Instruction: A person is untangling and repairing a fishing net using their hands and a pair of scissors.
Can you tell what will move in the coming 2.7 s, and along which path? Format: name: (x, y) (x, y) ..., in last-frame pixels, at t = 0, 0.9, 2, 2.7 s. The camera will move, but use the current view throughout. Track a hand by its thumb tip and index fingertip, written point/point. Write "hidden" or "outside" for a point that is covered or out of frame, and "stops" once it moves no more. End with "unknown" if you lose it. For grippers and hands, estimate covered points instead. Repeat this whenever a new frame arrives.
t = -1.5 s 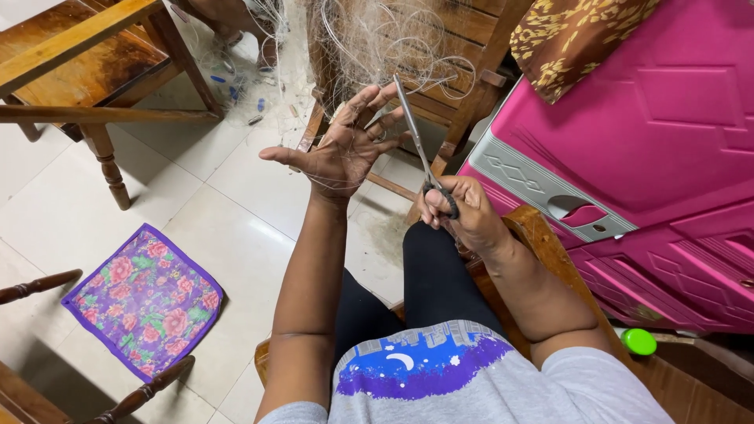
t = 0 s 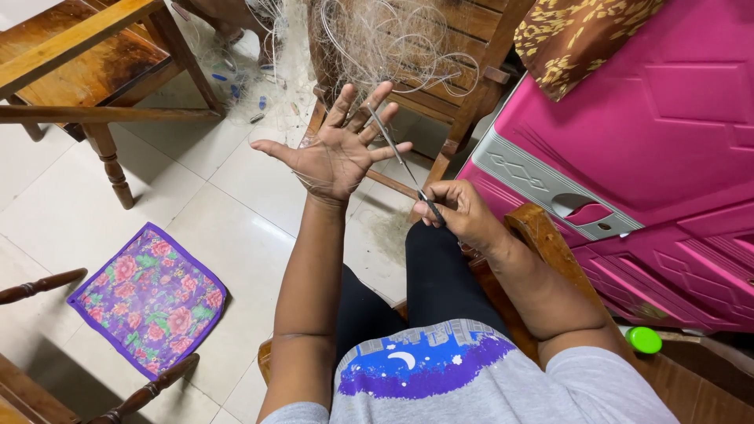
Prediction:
black-handled metal scissors: (411, 177) (458, 64) (390, 161) (388, 157)
left hand: (251, 142)/(349, 83) (248, 145)/(349, 107) (329, 113)/(376, 89) (280, 166)/(379, 95)
right hand: (411, 205)/(427, 220) (460, 108)/(424, 129) (412, 181)/(400, 221) (410, 183)/(404, 219)

